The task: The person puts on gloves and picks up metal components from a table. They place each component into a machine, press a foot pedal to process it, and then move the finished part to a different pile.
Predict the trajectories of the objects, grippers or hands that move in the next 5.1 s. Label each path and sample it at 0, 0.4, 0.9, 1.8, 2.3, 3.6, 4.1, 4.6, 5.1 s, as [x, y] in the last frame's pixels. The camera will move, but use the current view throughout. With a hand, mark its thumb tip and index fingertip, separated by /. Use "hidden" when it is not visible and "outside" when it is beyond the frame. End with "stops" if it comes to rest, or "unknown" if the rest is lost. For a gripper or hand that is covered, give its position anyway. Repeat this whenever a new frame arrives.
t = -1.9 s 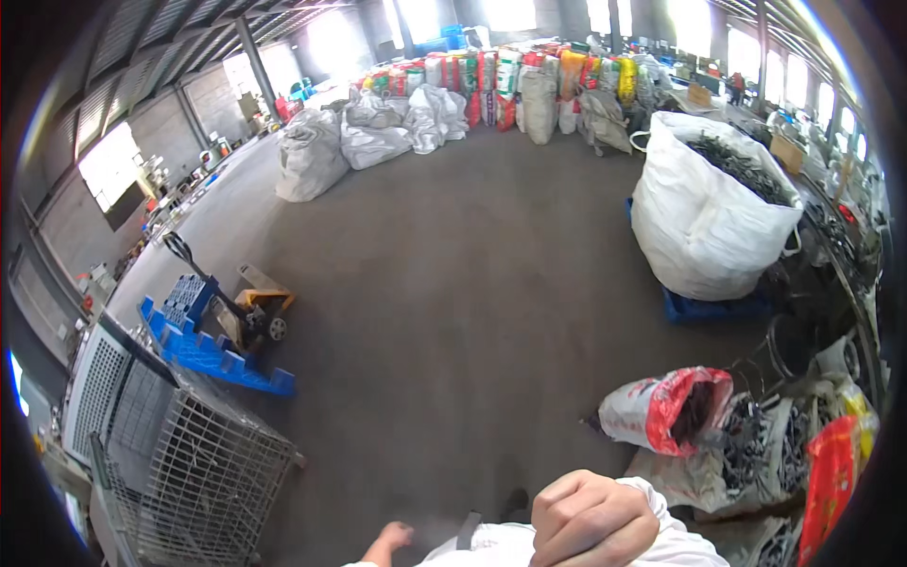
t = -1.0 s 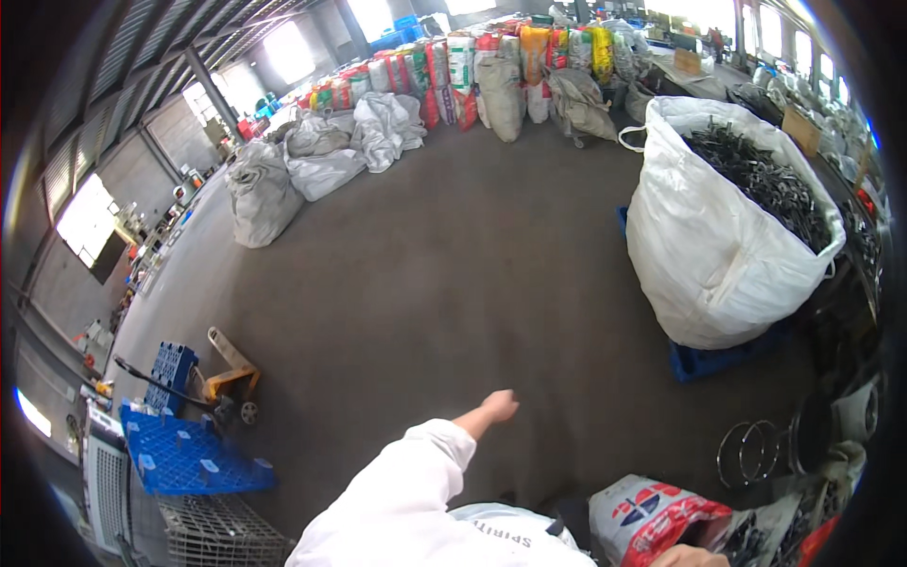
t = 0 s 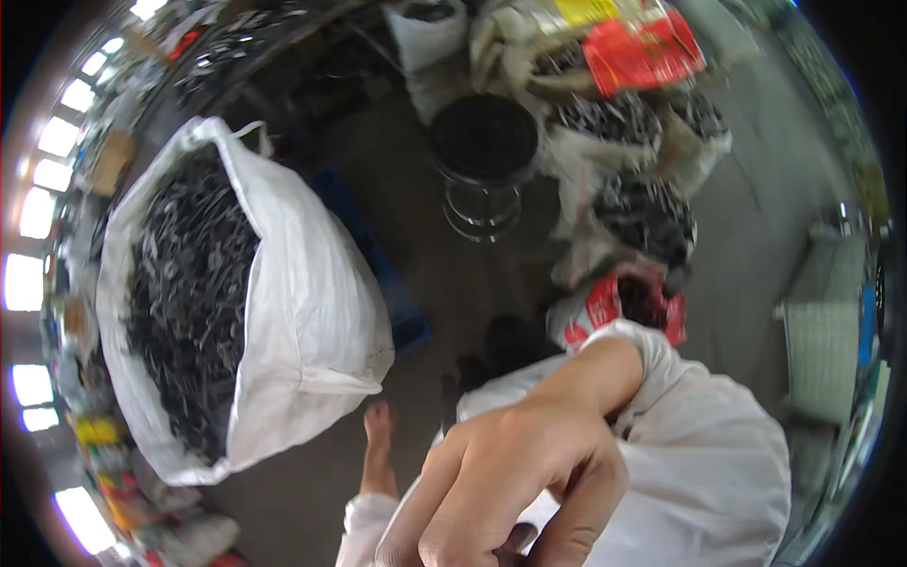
left hand: [386, 402]/[391, 409] [386, 259]/[383, 259] [398, 123]/[395, 126] [307, 80]/[308, 84] [254, 17]/[263, 22] [209, 45]/[206, 43] [201, 45]/[201, 42] [194, 29]/[192, 29] [190, 23]/[186, 25]
right hand: outside [594, 156]/[605, 163] [661, 213]/[667, 220] [574, 61]/[584, 66] [270, 3]/outside [214, 39]/[212, 40] [204, 37]/[204, 38] [196, 34]/[194, 38] [189, 27]/[186, 32]

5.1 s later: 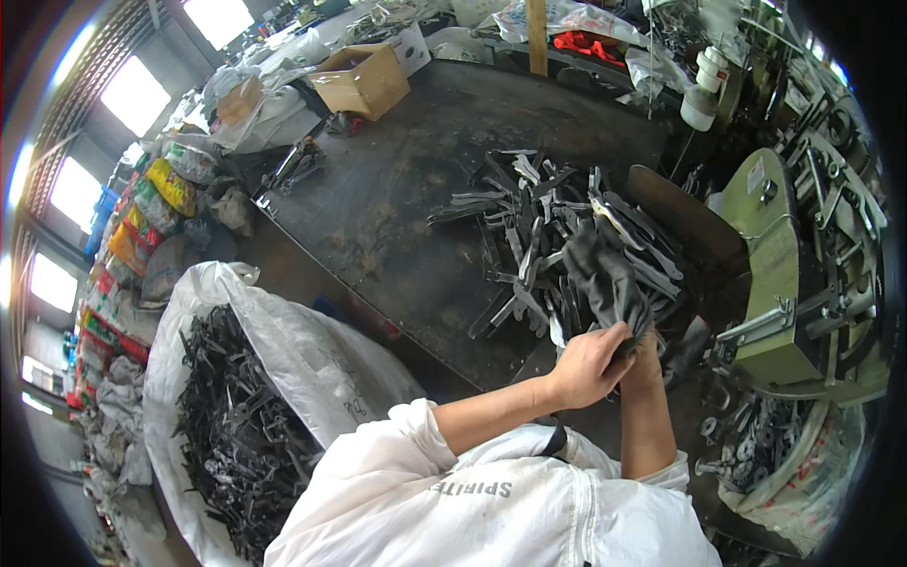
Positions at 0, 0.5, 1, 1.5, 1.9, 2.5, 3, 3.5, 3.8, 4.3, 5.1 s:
left hand: [630, 360]/[625, 342] [624, 364]/[617, 349] [628, 379]/[625, 361] [647, 340]/[644, 336] [641, 318]/[636, 308] [645, 382]/[640, 379] [652, 321]/[655, 313] [564, 332]/[549, 302] [567, 339]/[552, 316] [577, 331]/[573, 321] [584, 351]/[591, 335]
right hand: [629, 311]/[614, 286] [617, 281]/[592, 264] [616, 258]/[578, 253] [615, 215]/[579, 198] [690, 225]/[671, 212] [689, 329]/[706, 318] [649, 374]/[659, 352] [620, 353]/[621, 328] [598, 318]/[597, 306] [606, 334]/[605, 322] [609, 349]/[612, 343]

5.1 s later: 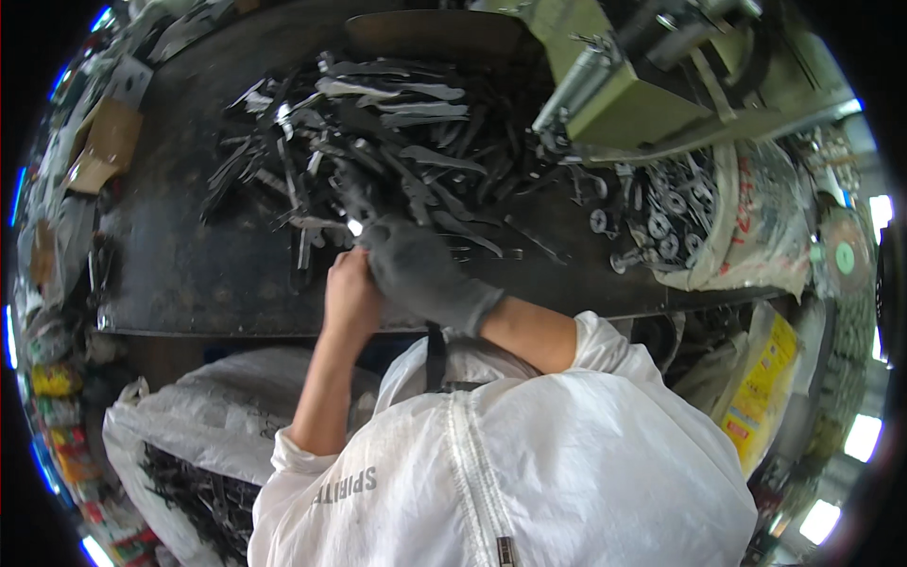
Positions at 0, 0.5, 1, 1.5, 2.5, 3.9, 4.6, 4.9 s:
left hand: [370, 265]/[369, 241] [344, 214]/[356, 197] [395, 171]/[418, 171] outside [404, 88]/[403, 49] [291, 362]/[289, 346] [543, 486]/[534, 483] [559, 486]/[554, 487]
right hand: [382, 252]/[380, 243] [409, 239]/[399, 212] [430, 204]/[431, 206] [438, 215]/[436, 186] [384, 226]/[393, 175] [407, 456]/[378, 445] [530, 393]/[511, 382] [516, 387]/[496, 379]

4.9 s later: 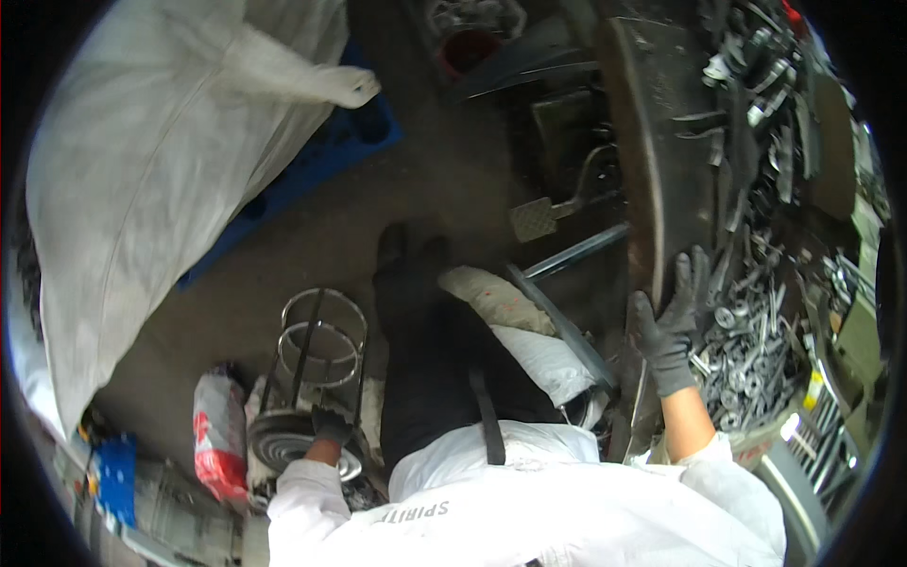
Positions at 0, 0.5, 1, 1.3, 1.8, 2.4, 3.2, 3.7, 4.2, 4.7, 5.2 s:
black round stool with chrome base: [302, 404] [339, 346] hidden hidden hidden hidden hidden hidden hidden hidden hidden
flat metal lever handle: hidden hidden hidden hidden hidden hidden [705, 229] [705, 229] [712, 235] [720, 241] [763, 237]
left hand: [352, 427]/[341, 418] [392, 371]/[381, 359] [549, 207]/[539, 199] [565, 193]/[558, 190] [562, 224]/[565, 219] [807, 356]/[824, 364] [819, 211]/[830, 216] [801, 307]/[812, 306] [784, 339]/[791, 335] [793, 295]/[798, 299] [824, 291]/[828, 288]
right hand: [644, 296]/[687, 258] [709, 277]/[741, 233] [783, 179]/[775, 153] [784, 185]/[783, 159] [803, 259]/[815, 231] [759, 404]/[778, 394] [756, 355]/[766, 349] [753, 369]/[765, 361] [753, 374]/[762, 369] [801, 338]/[811, 324] [811, 323]/[813, 314]

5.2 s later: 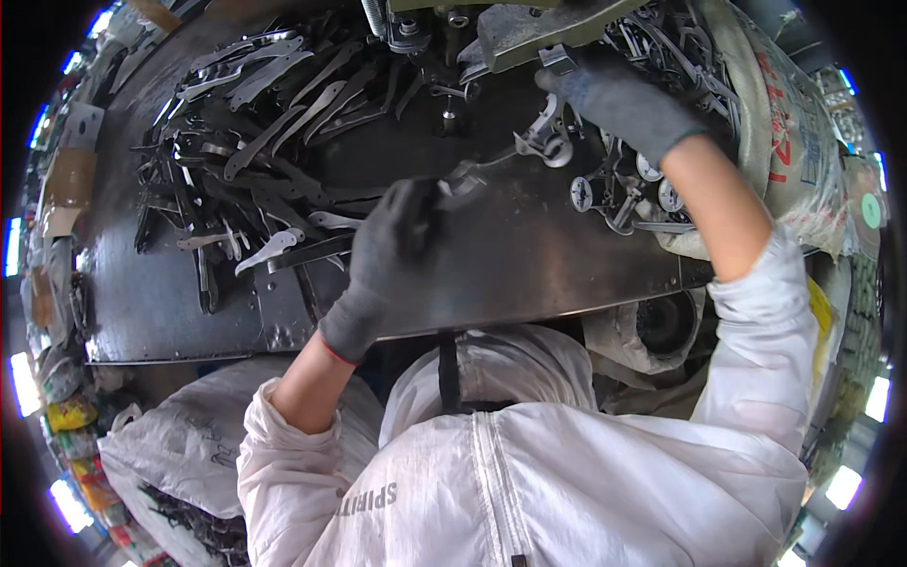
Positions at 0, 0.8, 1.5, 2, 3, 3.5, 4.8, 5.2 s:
flat metal lever handle: [446, 189] [437, 111] [433, 147] [453, 168] [468, 258] stops
metal tool body with round end: [546, 128] [496, 105] [482, 125] [487, 147] [419, 264] stops
flat metal lever handle: hidden hidden hidden [347, 195] [407, 130] [436, 109] [440, 151] [451, 157]
metal tool body with round end: hidden hidden hidden hidden [531, 93] [498, 91] [471, 116] [481, 112]
left hand: [442, 216]/[442, 187] [447, 112]/[456, 121] [259, 259]/[258, 238] [344, 241]/[336, 204] [415, 140]/[411, 140] [437, 107]/[448, 116] [332, 160]/[328, 157] [350, 134]/[348, 89]
right hand: [569, 95]/[559, 77] [477, 104]/[475, 101] [472, 118]/[466, 112] [483, 138]/[476, 136] [539, 117]/[538, 99] [504, 94]/[494, 90] [484, 129]/[480, 120] [498, 129]/[490, 123]

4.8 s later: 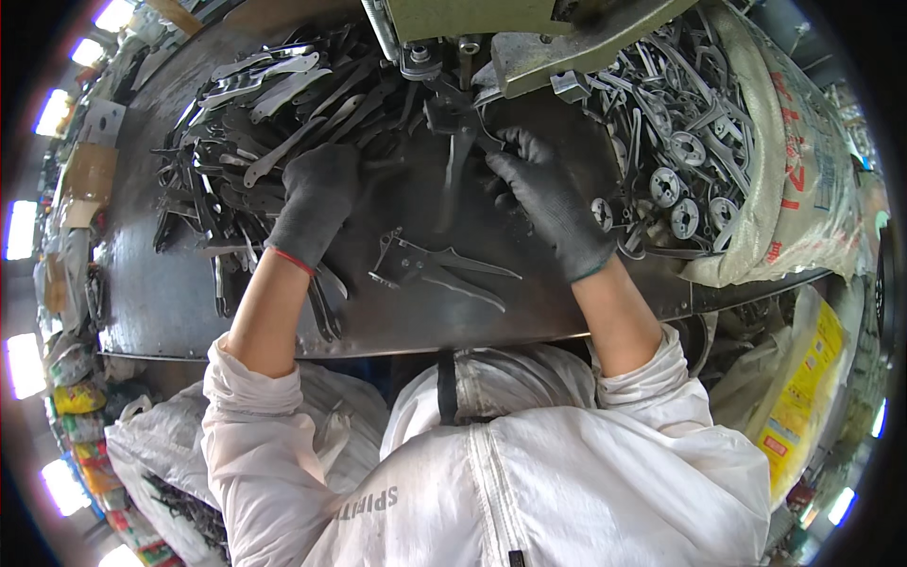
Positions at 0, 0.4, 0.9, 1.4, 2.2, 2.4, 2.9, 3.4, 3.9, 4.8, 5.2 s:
woven sack of metal parts with red print: [787, 163] [787, 163] [787, 163] [818, 185] [794, 162] stops
flat metal lever handle: [455, 170] [466, 176] [469, 236] stops
metal tool body with round end: [485, 139] [495, 134] hidden hidden [416, 240] stops
flat metal lever handle: hidden [350, 125] [479, 183] [491, 187] [435, 172] [455, 133] [467, 125] [453, 168] [468, 181] hidden hidden
metal tool body with round end: hidden hidden hidden hidden [562, 115] [530, 112] [523, 131] [504, 156] [498, 149] hidden hidden
flat metal lever handle: hidden hidden hidden hidden hidden hidden hidden hidden [323, 193] [449, 161] [447, 133]
metal tool body with round end: hidden hidden hidden hidden hidden hidden hidden hidden hidden [694, 167] [683, 218]
left hand: [349, 177]/[346, 173] [362, 162]/[361, 117] [476, 205]/[471, 197] [493, 201]/[489, 196] [432, 177]/[446, 181] [449, 145]/[461, 150] [463, 125]/[474, 131] [343, 169]/[334, 155] [328, 210]/[319, 184] [455, 194]/[439, 194] [449, 138]/[460, 161]
right hand: [495, 154]/[493, 144] [510, 154]/[503, 146] [791, 215]/[833, 207] [834, 224]/[846, 216] [603, 147]/[594, 124] [538, 115]/[532, 106] [505, 118]/[495, 114] [492, 141]/[489, 140] [493, 147]/[491, 151] [695, 148]/[690, 135] [685, 205]/[671, 191]

